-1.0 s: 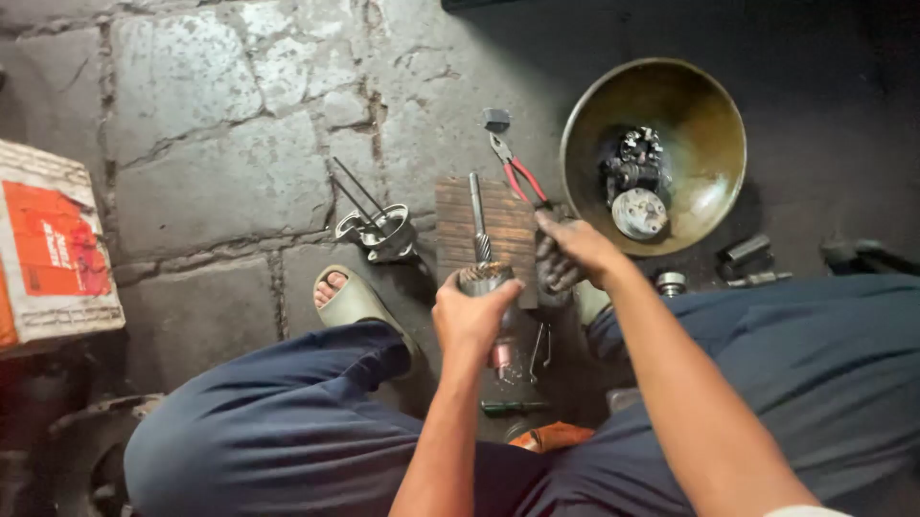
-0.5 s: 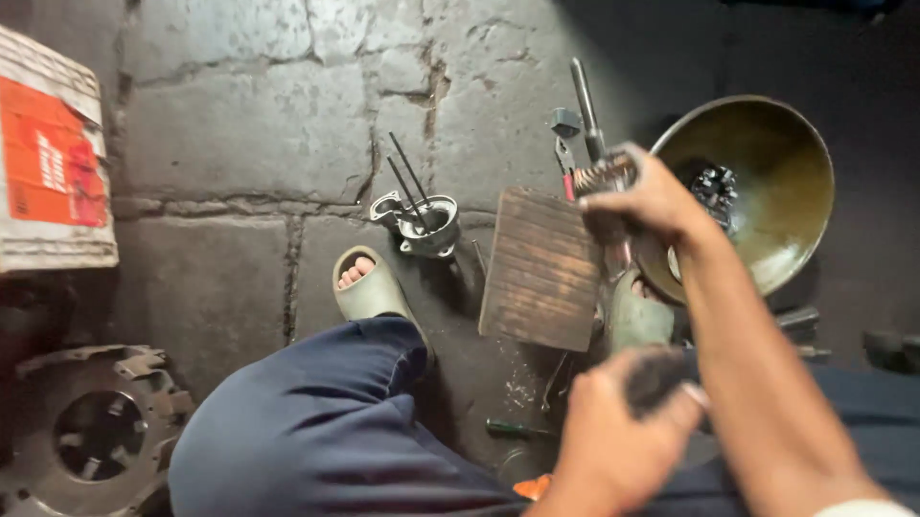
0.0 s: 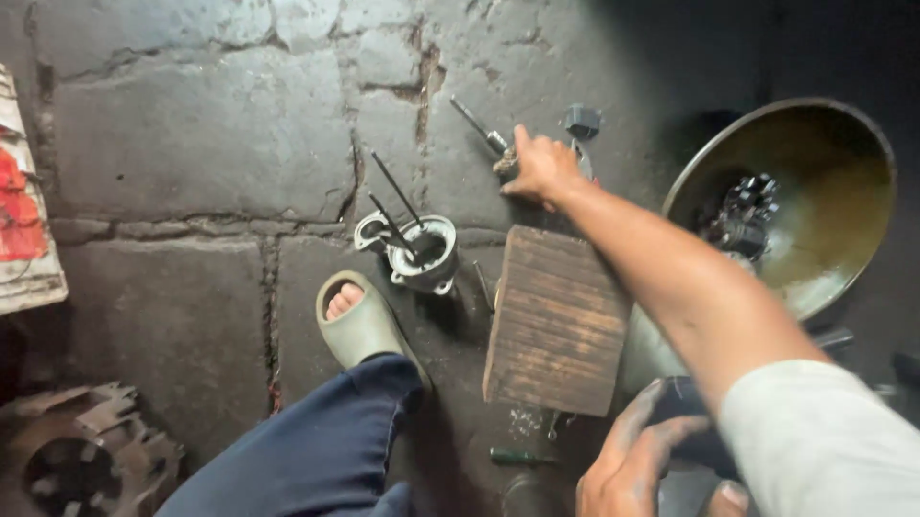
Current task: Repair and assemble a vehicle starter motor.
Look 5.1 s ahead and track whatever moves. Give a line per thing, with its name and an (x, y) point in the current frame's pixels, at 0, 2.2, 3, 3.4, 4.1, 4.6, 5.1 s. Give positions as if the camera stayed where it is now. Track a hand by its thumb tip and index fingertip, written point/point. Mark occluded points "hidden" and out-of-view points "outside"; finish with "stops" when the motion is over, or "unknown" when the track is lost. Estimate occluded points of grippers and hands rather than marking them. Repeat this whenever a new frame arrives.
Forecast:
starter motor armature with shaft: (520, 164) (536, 144) (697, 207) (742, 377) (606, 411) (648, 374) (655, 366)
brown wooden board: (558, 322) (178, 319) (507, 343) (533, 298) (586, 420) stops
round silver end cap: (852, 341) (852, 341) (852, 341) (852, 341) (852, 341) (670, 233) (699, 245)
left hand: (726, 488)/(692, 429) (108, 497)/(39, 381) (440, 346)/(444, 313) (471, 318)/(466, 287) (648, 506)/(652, 361) (681, 401)/(673, 321) (695, 399)/(675, 326)
right hand: (505, 193)/(523, 138) (539, 176)/(574, 143) (679, 254)/(695, 184) (750, 395)/(720, 330) (634, 333)/(589, 380) (674, 219)/(701, 222) (686, 220)/(683, 230)

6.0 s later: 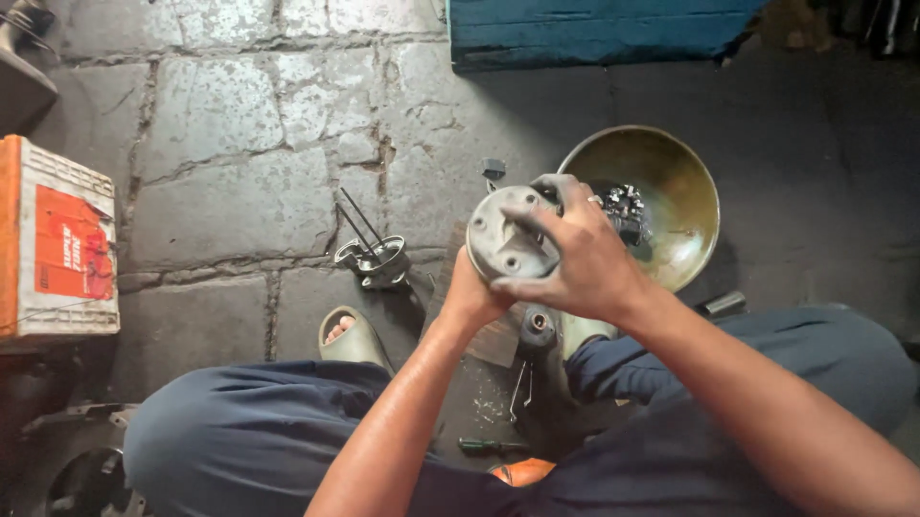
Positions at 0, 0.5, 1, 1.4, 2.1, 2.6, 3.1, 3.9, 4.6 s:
left hand: (535, 272)/(525, 232) (540, 273)/(535, 236) (545, 278)/(534, 230) (547, 277)/(524, 220) (548, 278)/(521, 222) (544, 275)/(520, 221) (548, 284)/(518, 226) (548, 281)/(521, 225) (525, 279)/(509, 238)
right hand: (507, 294)/(509, 214) (510, 294)/(519, 210) (517, 301)/(526, 218) (523, 297)/(528, 204) (519, 291)/(530, 205) (520, 302)/(551, 178) (519, 296)/(555, 181) (531, 280)/(558, 174) (511, 296)/(518, 212)

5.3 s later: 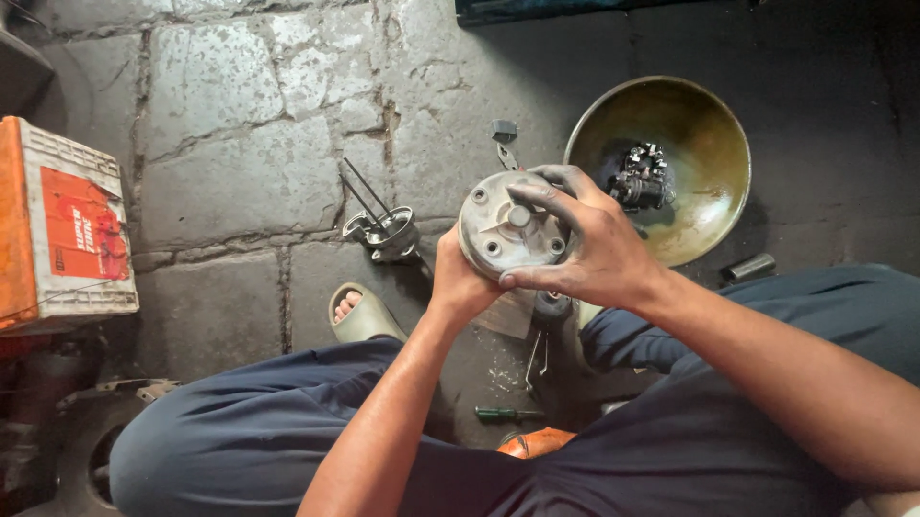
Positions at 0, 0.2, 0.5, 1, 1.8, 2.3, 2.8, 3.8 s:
right hand: (507, 285)/(511, 188) (508, 290)/(506, 182) (512, 287)/(515, 161) (512, 285)/(522, 161) (508, 284)/(534, 161) (563, 225)/(561, 211) (560, 220)/(562, 205) (551, 215)/(559, 187)

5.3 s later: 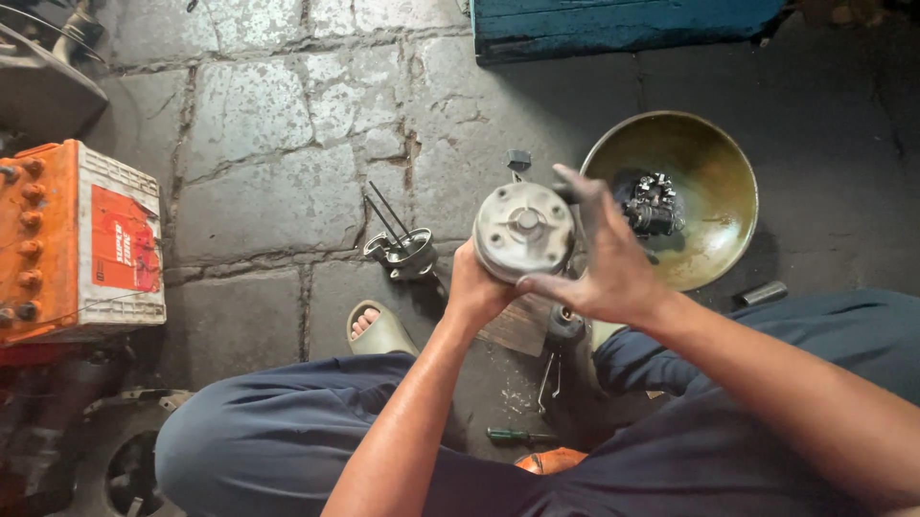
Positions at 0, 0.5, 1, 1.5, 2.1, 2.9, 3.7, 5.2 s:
round silver end cap: (523, 230) (527, 231) (524, 231) (526, 231) (526, 231) (526, 234) (551, 223) (646, 175)
left hand: (548, 276)/(520, 230) (542, 276)/(518, 234) (533, 280)/(517, 237) (542, 277)/(518, 232) (538, 277)/(517, 231) (535, 282)/(521, 241) (553, 287)/(530, 235) (530, 277)/(482, 231)
right hand: (522, 291)/(563, 168) (526, 296)/(540, 176) (519, 292)/(554, 171) (520, 298)/(555, 165) (520, 293)/(564, 167) (526, 296)/(560, 170) (556, 294)/(598, 201) (727, 137)/(611, 176)

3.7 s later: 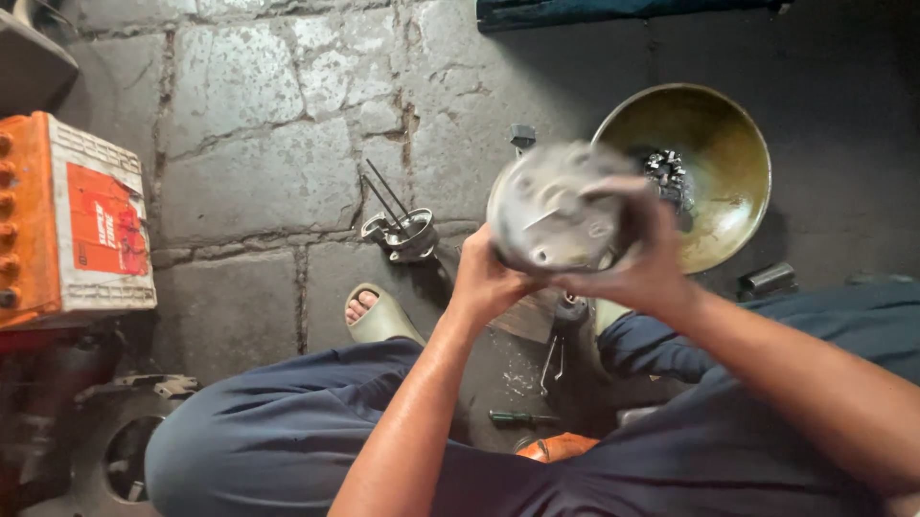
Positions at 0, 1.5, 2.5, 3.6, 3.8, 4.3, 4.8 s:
starter motor armature with shaft: hidden (490, 238) (554, 297) (551, 300) (529, 292) (521, 296) (545, 264)
round silver end cap: (561, 208) (661, 158) (551, 205) (561, 200) (540, 190) (527, 216) (539, 194)
left hand: (560, 274)/(536, 219) (535, 264)/(486, 215) (584, 289)/(576, 266) (585, 283)/(552, 280) (563, 280)/(543, 264) (551, 274)/(531, 252) (567, 285)/(543, 244)
right hand: (563, 282)/(611, 185) (750, 118)/(624, 158) (594, 178)/(547, 187) (584, 199)/(557, 189) (575, 186)/(541, 187) (558, 216)/(519, 196) (552, 290)/(543, 236)

